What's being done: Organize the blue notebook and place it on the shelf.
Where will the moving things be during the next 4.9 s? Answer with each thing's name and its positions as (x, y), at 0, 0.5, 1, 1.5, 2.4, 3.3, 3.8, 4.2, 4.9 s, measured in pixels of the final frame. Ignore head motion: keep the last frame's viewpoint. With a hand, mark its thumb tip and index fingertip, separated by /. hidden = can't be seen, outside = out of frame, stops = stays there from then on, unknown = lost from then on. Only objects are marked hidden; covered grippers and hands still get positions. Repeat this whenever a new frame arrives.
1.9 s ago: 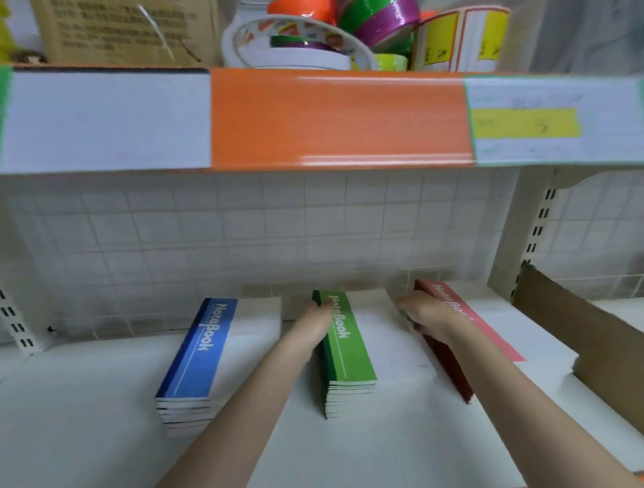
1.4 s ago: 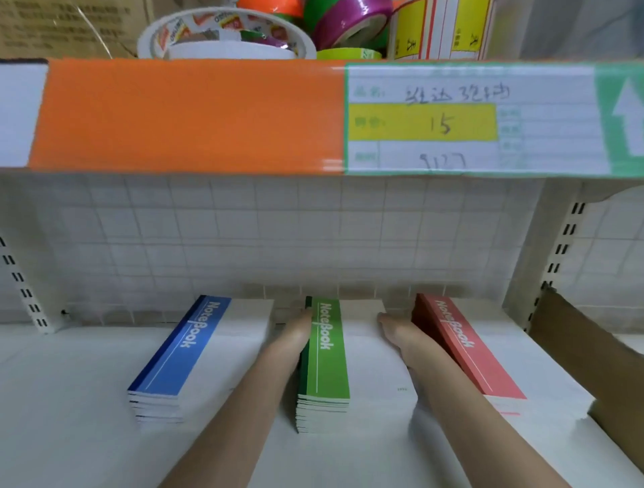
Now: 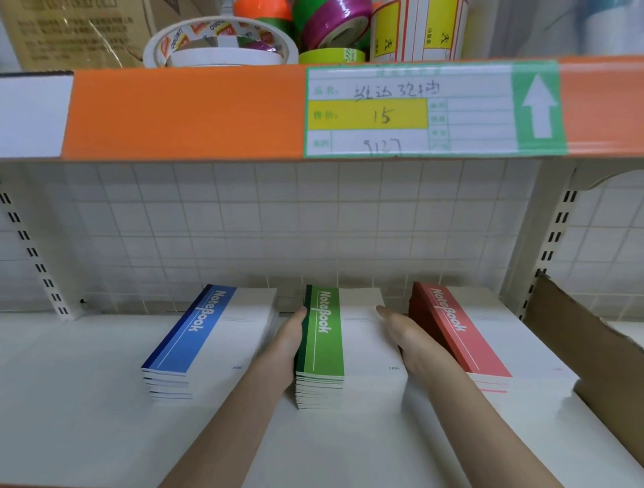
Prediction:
left hand: (308, 306)/(327, 329) (342, 396)/(319, 324) (335, 403)/(317, 326) (328, 413)/(312, 335) (322, 413)/(314, 340) (337, 332)/(321, 305) (421, 312)/(405, 293) (448, 308)/(459, 319) (440, 298)/(454, 317)
right hand: (375, 304)/(379, 318) (356, 393)/(367, 345) (357, 401)/(375, 347) (363, 410)/(372, 353) (372, 412)/(374, 364) (404, 328)/(412, 305) (492, 304)/(492, 294) (490, 306)/(493, 312) (486, 292)/(484, 305)

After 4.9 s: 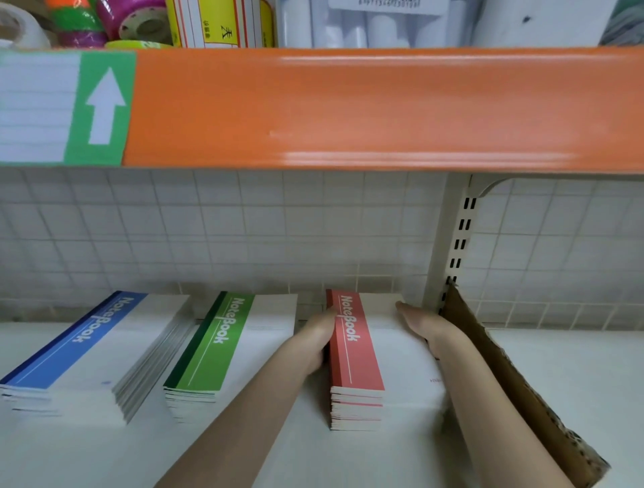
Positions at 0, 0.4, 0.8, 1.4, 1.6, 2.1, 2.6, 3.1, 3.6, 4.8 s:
left hand: (346, 307)/(355, 326) (341, 309)/(352, 330) (345, 313)/(361, 336) (377, 416)/(343, 327) (377, 412)/(348, 327) (376, 408)/(348, 328) (371, 419)/(349, 331) (370, 424)/(347, 340) (366, 432)/(342, 335) (364, 423)/(316, 349)
right hand: (399, 299)/(403, 313) (408, 310)/(414, 324) (404, 313)/(405, 327) (392, 407)/(394, 352) (392, 406)/(395, 351) (392, 406)/(403, 355) (400, 411)/(410, 364) (401, 418)/(411, 384) (399, 427)/(410, 387) (421, 373)/(436, 337)

